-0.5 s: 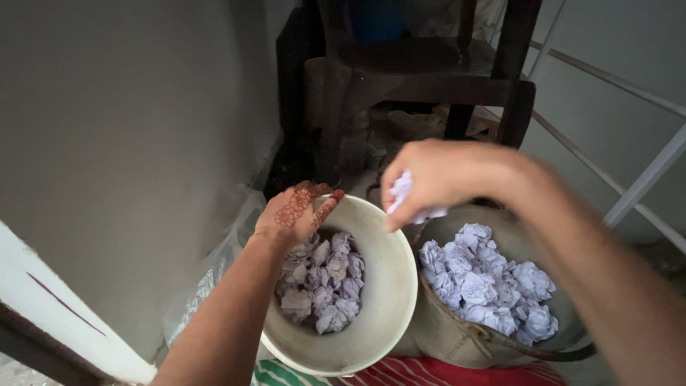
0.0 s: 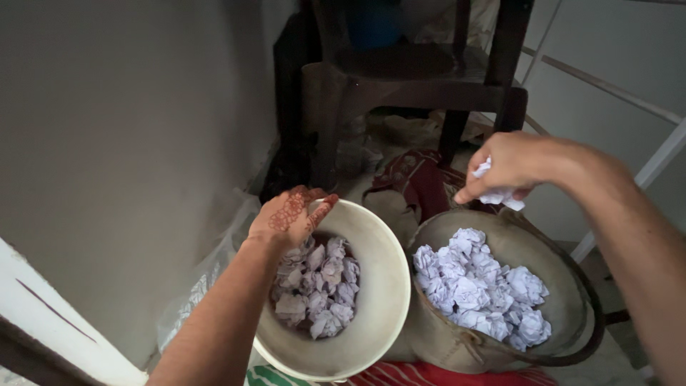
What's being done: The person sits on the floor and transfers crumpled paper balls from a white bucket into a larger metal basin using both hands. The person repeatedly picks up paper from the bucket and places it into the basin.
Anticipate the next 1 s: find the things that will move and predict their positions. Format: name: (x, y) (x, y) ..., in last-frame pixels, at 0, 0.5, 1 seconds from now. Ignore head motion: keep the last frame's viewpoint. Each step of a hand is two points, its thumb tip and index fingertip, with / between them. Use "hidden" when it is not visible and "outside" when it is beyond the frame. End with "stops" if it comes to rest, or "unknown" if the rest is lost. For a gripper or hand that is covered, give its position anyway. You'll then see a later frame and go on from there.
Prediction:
crumpled white paper ball: (496, 189) (542, 204) (553, 294)
right hand: (459, 201)/(475, 193) (502, 189)/(507, 182) (505, 201)/(505, 179)

